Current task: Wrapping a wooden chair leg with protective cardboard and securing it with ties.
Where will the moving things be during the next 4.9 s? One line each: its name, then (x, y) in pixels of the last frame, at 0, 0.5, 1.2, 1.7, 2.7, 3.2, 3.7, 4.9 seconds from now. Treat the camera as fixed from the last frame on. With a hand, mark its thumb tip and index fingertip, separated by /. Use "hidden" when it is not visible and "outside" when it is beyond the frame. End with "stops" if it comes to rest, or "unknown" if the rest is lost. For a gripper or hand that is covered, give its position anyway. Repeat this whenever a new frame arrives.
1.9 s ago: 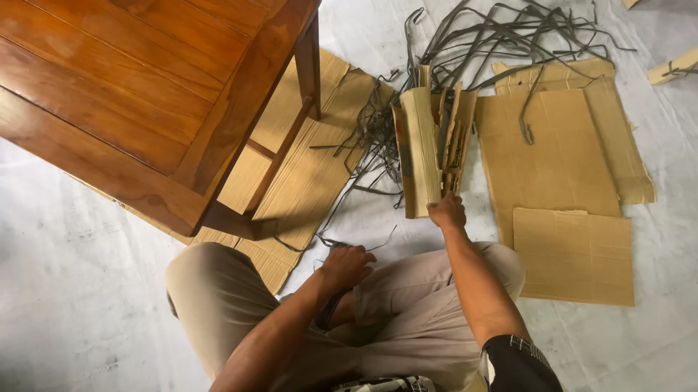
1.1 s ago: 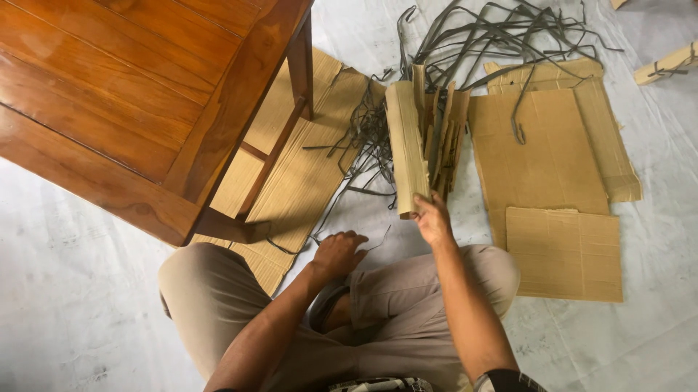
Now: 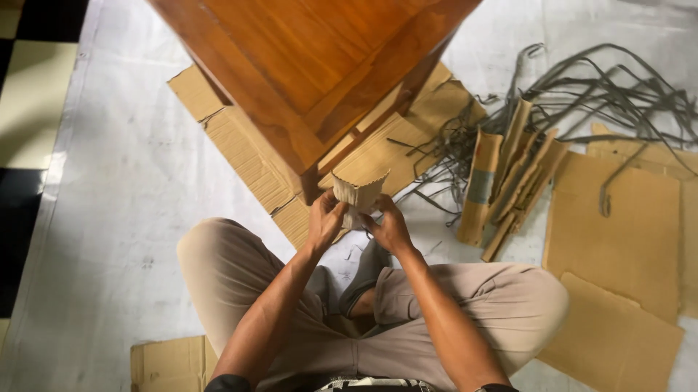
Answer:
plain curled cardboard piece: (359, 196) (299, 181) (295, 168) (293, 171) (297, 174) (285, 172) (288, 170) (278, 183)
short black rubber tie: (302, 232) (302, 232) (302, 232) (302, 232) (323, 238) (392, 236) (359, 164) (273, 162)
left hand: (347, 207)/(350, 201) (294, 189)/(289, 176) (314, 177)/(286, 154) (317, 187)/(298, 159) (319, 189)/(303, 171) (316, 181)/(290, 163) (319, 183)/(298, 159) (270, 150)/(277, 130)
right hand: (358, 216)/(368, 209) (315, 194)/(323, 176) (318, 189)/(320, 170) (306, 241)/(298, 230) (330, 255)/(333, 258) (394, 249)/(396, 245) (359, 169)/(357, 172) (272, 191)/(293, 156)

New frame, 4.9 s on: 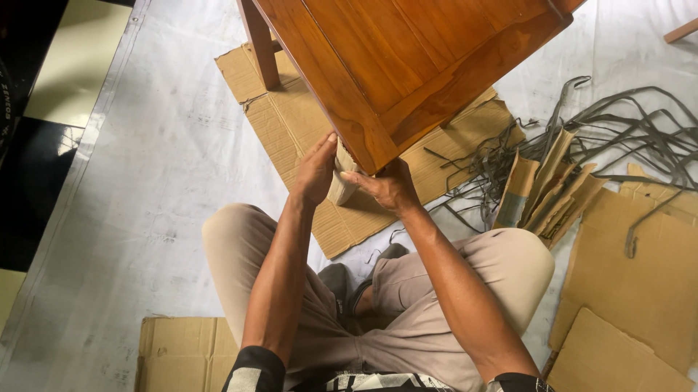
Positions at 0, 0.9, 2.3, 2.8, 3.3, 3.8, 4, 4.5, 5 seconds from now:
short black rubber tie: (337, 152) (335, 152) (350, 155) (353, 163) (352, 170) stops
left hand: (335, 140)/(342, 123) (335, 158)/(335, 156) (358, 169)/(354, 169) (360, 181)/(358, 180) (360, 187)/(359, 187) (359, 192)/(355, 187) (357, 191)/(361, 192) (354, 196)/(352, 173) (353, 202)/(355, 200)
right hand: (336, 180)/(358, 150) (342, 169)/(364, 156) (388, 158)/(388, 163) (367, 181)/(367, 181) (361, 198)/(359, 203) (372, 181)/(369, 183) (359, 174)/(362, 184) (358, 180)/(359, 183) (366, 188)/(364, 179)

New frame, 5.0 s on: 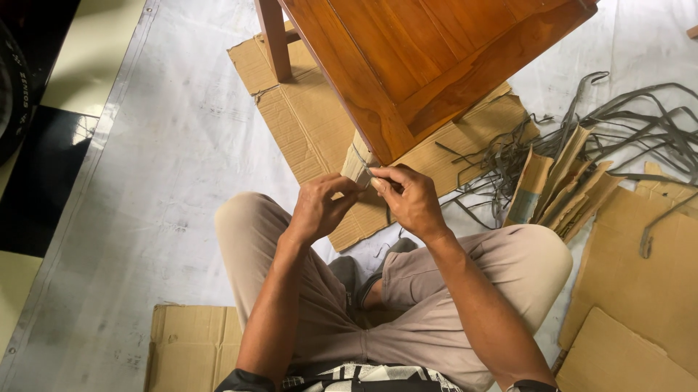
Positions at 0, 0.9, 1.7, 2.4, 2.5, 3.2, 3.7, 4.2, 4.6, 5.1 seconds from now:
left hand: (360, 196)/(362, 193) (359, 168)/(364, 169) (366, 184)/(367, 167) (353, 166)/(349, 169) (358, 168)/(352, 173) (355, 152)/(350, 162) (348, 157)/(348, 163) (343, 164)/(351, 164) (355, 170)/(352, 165) (375, 175)/(373, 173)
right hand: (374, 182)/(371, 173) (370, 180)/(367, 176) (368, 178)/(367, 176) (397, 162)/(406, 167) (399, 160)/(408, 166) (400, 178)/(390, 174) (400, 164)/(399, 164) (383, 183)/(379, 178) (373, 184)/(373, 185) (374, 191)/(373, 196)

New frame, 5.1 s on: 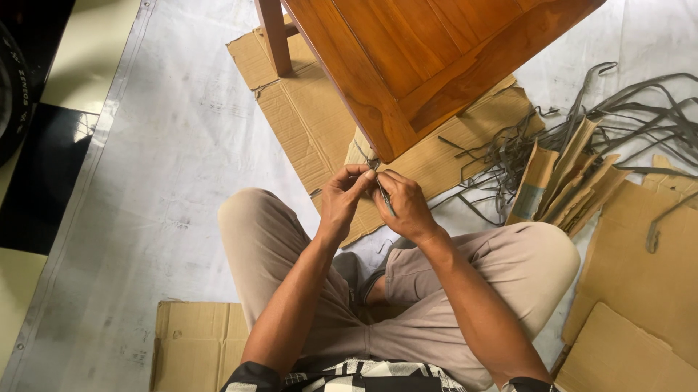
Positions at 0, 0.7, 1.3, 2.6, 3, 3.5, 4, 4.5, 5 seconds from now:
left hand: (374, 173)/(373, 171) (368, 179)/(368, 175) (342, 159)/(361, 166) (366, 169)/(366, 172) (363, 175)/(362, 161) (364, 173)/(365, 167) (365, 168)/(363, 171) stops
right hand: (374, 189)/(373, 194) (379, 174)/(376, 170) (375, 170)/(373, 167) (374, 172)/(367, 165) (369, 175)/(367, 169) (375, 174)/(368, 170) (387, 160)/(396, 167) (394, 152)/(403, 163) (386, 158)/(399, 160)

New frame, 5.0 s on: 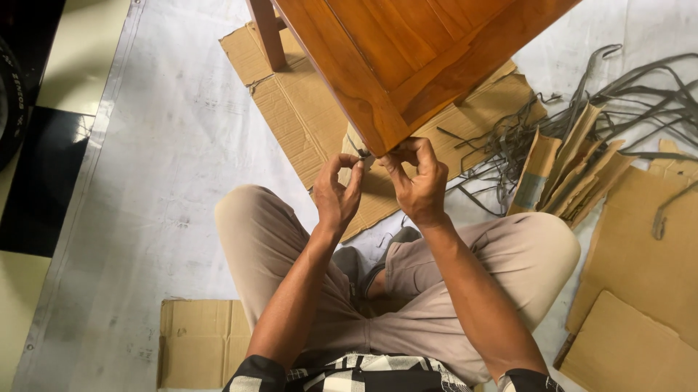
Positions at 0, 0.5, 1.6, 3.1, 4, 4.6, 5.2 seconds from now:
curled cardboard piece with red print and gray tape: (531, 185) (531, 185) (531, 185) (571, 221) (544, 207) stops
tangled bunch of thin black ties: (510, 146) (510, 146) (510, 146) (510, 146) (510, 162) (479, 199) (476, 196)
left hand: (360, 164)/(359, 164) (405, 203)/(399, 201) (422, 245)/(417, 241) (429, 229)/(423, 225) (401, 231)/(395, 227) (414, 232)/(414, 224) (413, 234)/(411, 226)
right hand: (378, 154)/(392, 155) (405, 184)/(407, 186) (451, 223)/(456, 219) (524, 206)/(536, 208) (481, 166)/(501, 152) (463, 219)/(469, 211) (485, 193)/(492, 190)

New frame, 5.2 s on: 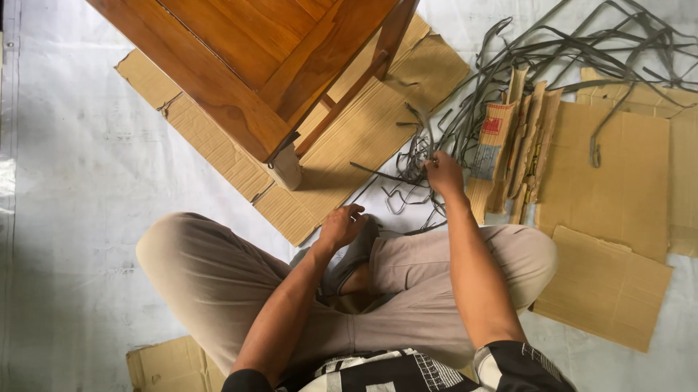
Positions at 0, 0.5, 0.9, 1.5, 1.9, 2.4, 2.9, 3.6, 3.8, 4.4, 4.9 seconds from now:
short black rubber tie: hidden hidden (396, 191) (358, 195) (355, 192) (331, 166) (272, 148) (274, 170) (296, 159) (284, 194) (289, 198)
left hand: (364, 220)/(362, 212) (367, 220)/(365, 213) (365, 219)/(362, 212) (359, 189)/(356, 187) (353, 190)/(348, 193) (271, 175)/(267, 175) (260, 136)/(258, 108) (259, 173)/(263, 177) (262, 176)/(265, 177) (282, 183)/(281, 184) (291, 187)/(288, 190)
right hand: (425, 161)/(433, 156) (466, 170)/(480, 162) (396, 189)/(394, 184) (364, 209)/(359, 210) (356, 198)/(355, 186) (387, 143)/(386, 151) (297, 130)/(313, 141) (310, 149)/(316, 157) (304, 170)/(307, 180) (285, 194)/(285, 196) (292, 209)/(295, 213)

